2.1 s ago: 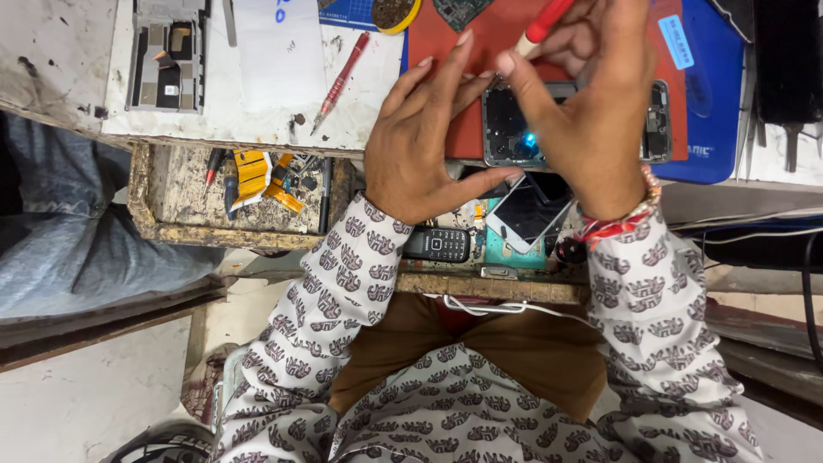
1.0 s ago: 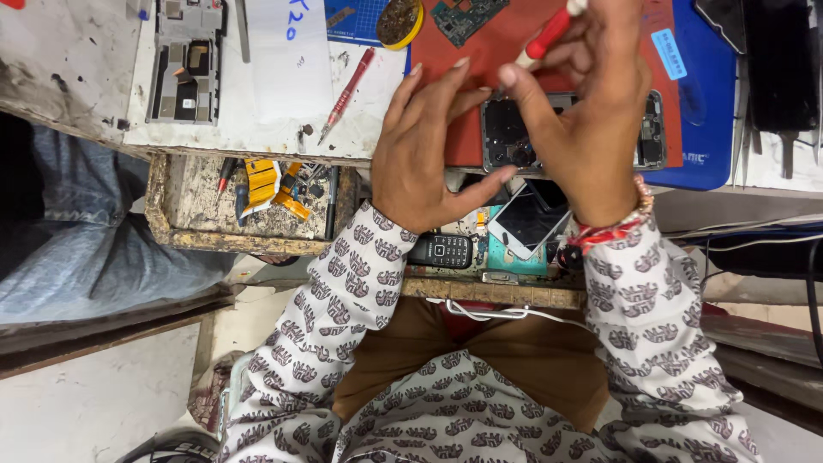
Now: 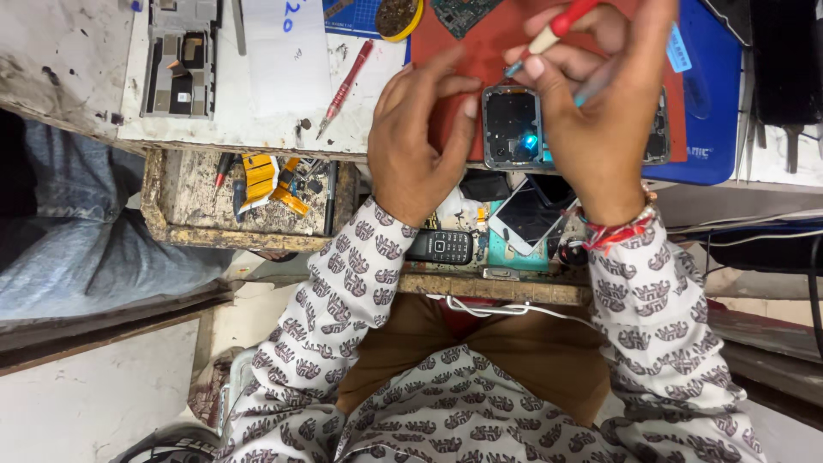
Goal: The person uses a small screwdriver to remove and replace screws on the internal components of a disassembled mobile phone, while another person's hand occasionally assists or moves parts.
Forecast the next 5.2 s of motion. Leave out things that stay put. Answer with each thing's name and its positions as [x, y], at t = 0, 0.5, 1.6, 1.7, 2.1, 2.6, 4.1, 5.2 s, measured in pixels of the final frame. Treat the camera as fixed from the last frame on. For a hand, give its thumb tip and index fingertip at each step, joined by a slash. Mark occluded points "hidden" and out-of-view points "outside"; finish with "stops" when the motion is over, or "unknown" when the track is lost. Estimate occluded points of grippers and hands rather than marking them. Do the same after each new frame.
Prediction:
red and white precision screwdriver: [566, 21] [578, 27] [553, 24] [555, 31] [542, 35] [518, 58] [581, 20] [610, 27]
left hand: [472, 102]/[457, 52] [480, 103]/[481, 86] [479, 131]/[481, 122] [473, 118]/[480, 97] [457, 124]/[465, 102] [446, 136]/[453, 117] [483, 76]/[484, 74] [473, 116]/[499, 33]
right hand: [531, 55]/outside [542, 63]/outside [523, 63]/outside [514, 68]/outside [492, 74]/outside [487, 87]/outside [534, 56]/outside [584, 64]/outside

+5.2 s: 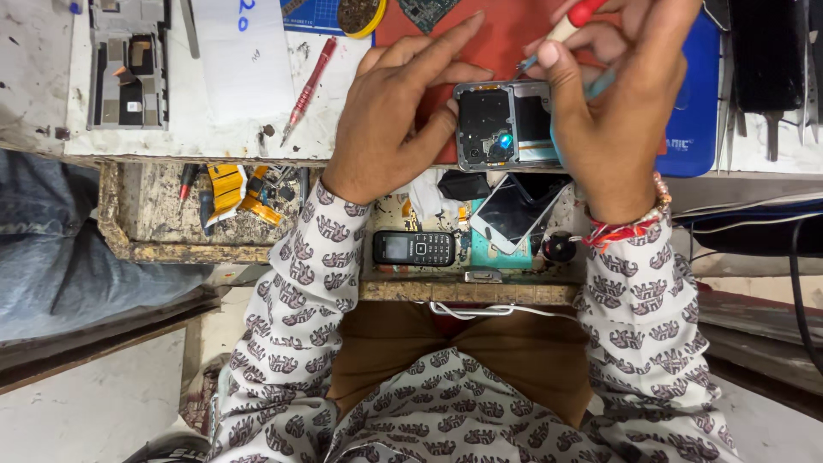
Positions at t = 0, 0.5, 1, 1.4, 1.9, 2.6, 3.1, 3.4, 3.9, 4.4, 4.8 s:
red and white precision screwdriver: [581, 13] [752, 13] [708, 23] [707, 24] [720, 30] [713, 29] [707, 27] [713, 29] [726, 22] [753, 16] [752, 19]
left hand: [447, 109]/[469, 22] [490, 188]/[502, 26] [490, 172]/[494, 27] [490, 172]/[491, 34] [489, 178]/[488, 41] [479, 180]/[487, 39] [478, 177]/[482, 41] [477, 170]/[482, 40] [476, 168]/[486, 37] [622, 118]/[622, 80] [650, 61]/[615, 63]
right hand: [557, 51]/outside [705, 32]/outside [679, 61]/[798, 5] [673, 58]/outside [683, 81]/[811, 27] [658, 80]/outside [654, 91]/[819, 6] [658, 67]/outside [665, 52]/outside [712, 42]/outside [705, 32]/outside

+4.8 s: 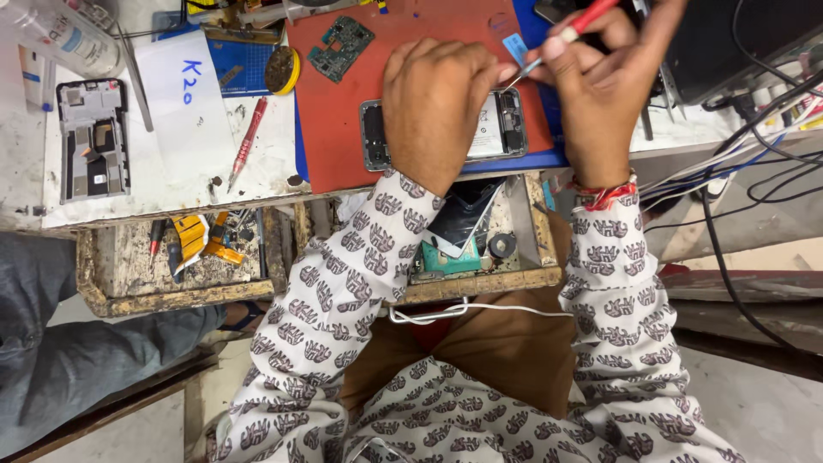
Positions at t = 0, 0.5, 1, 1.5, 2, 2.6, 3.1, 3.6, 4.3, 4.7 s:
red and white precision screwdriver: [586, 18] [576, 22] [569, 30] [565, 40] [558, 38] [557, 37] [570, 41] [590, 40] [557, 88] [618, 45]
left hand: [510, 66]/[487, 72] [509, 130]/[491, 103] [506, 164]/[486, 127] [504, 168]/[486, 127] [501, 172]/[485, 130] [500, 177]/[500, 136] [502, 181]/[500, 139] [504, 164]/[486, 128] [499, 146]/[474, 136] [510, 163]/[473, 118]
right hand: [550, 35]/outside [548, 53]/outside [537, 38]/outside [540, 68]/outside [520, 77]/outside [530, 80]/outside [528, 84]/[633, 2] [544, 79]/[660, 3] [515, 116]/[615, 36] [559, 93]/[658, 36]

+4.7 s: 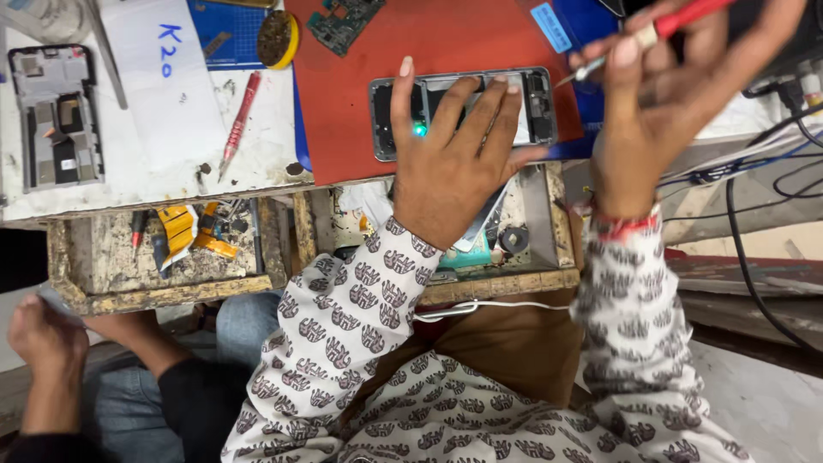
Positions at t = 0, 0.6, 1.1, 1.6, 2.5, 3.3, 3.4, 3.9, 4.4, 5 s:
red and white precision screwdriver: [676, 21] [617, 24] [606, 24] [619, 25] [643, 25] [646, 44] [640, 43] [610, 57] [600, 57] [607, 55]
left hand: [541, 148]/[505, 95] [531, 156]/[502, 110] [533, 149]/[505, 108] [533, 150]/[502, 111] [530, 148]/[501, 109] [521, 137]/[510, 92] [524, 140]/[507, 102] [528, 152]/[503, 107] stops
right hand: [599, 72]/[726, 13] [570, 55]/outside [558, 74]/outside [574, 71]/outside [584, 65]/outside [604, 92]/[718, 33] [602, 91]/[711, 30] [561, 83]/[646, 28] [575, 102]/[666, 18] [557, 94]/[643, 13]

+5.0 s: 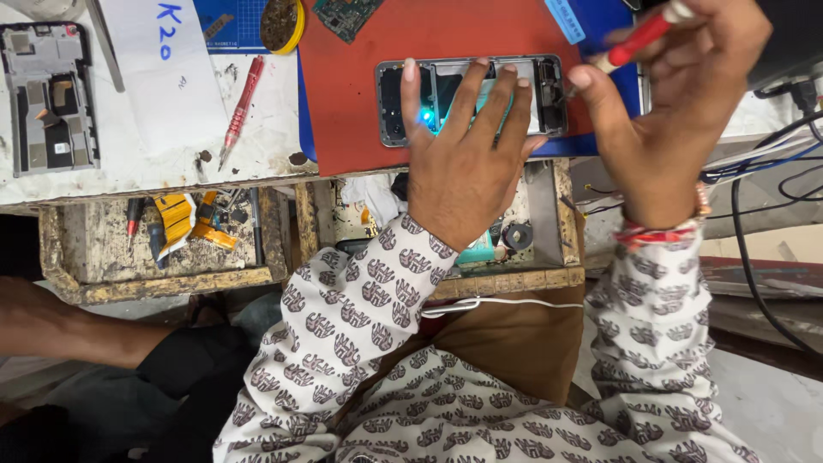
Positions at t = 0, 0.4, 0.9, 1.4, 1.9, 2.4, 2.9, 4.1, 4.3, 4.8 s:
red and white precision screwdriver: [634, 44] [633, 37] [666, 40] [670, 47] [644, 66] [628, 66] [622, 67] [612, 66] [605, 72] [609, 73]
left hand: [542, 139]/[521, 86] [538, 138]/[517, 91] [527, 128]/[522, 111] [549, 137]/[528, 91] [548, 137]/[528, 93] [525, 207]/[528, 197] [502, 191]/[517, 179] [494, 191]/[506, 178] [490, 196]/[498, 183] [471, 212]/[513, 185]
right hand: [577, 84]/outside [588, 78]/outside [597, 85]/[737, 12] [597, 99]/[734, 33] [587, 102]/[701, 46] [584, 103]/[685, 40] [596, 106]/[673, 47] [591, 103]/[638, 62] stops

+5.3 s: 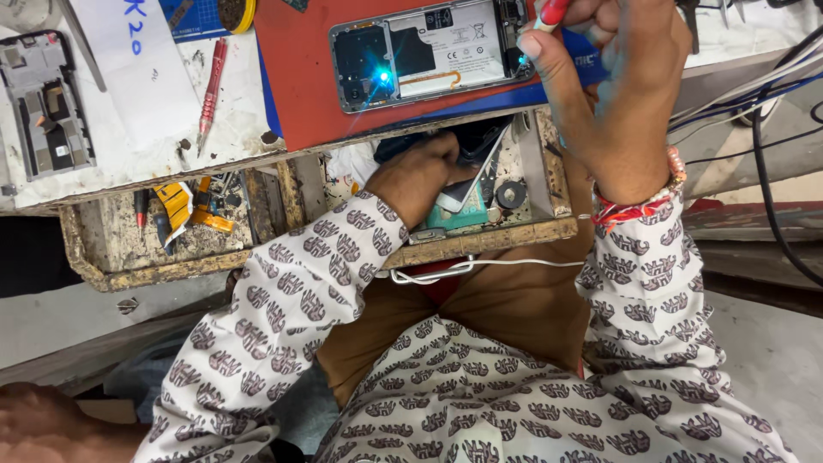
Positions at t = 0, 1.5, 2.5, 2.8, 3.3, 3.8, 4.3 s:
red and white precision screwdriver: [554, 12] [568, 2] outside outside outside outside outside
left hand: [462, 184]/[477, 175] [487, 43]/[483, 32] [503, 89]/[496, 87] [505, 81]/[500, 76] [515, 64]/[535, 43] [530, 65]/[533, 62] [510, 32]/[511, 15]
right hand: [546, 44]/[582, 1] [522, 45]/outside [541, 24]/outside [570, 14]/outside outside outside [580, 15]/outside

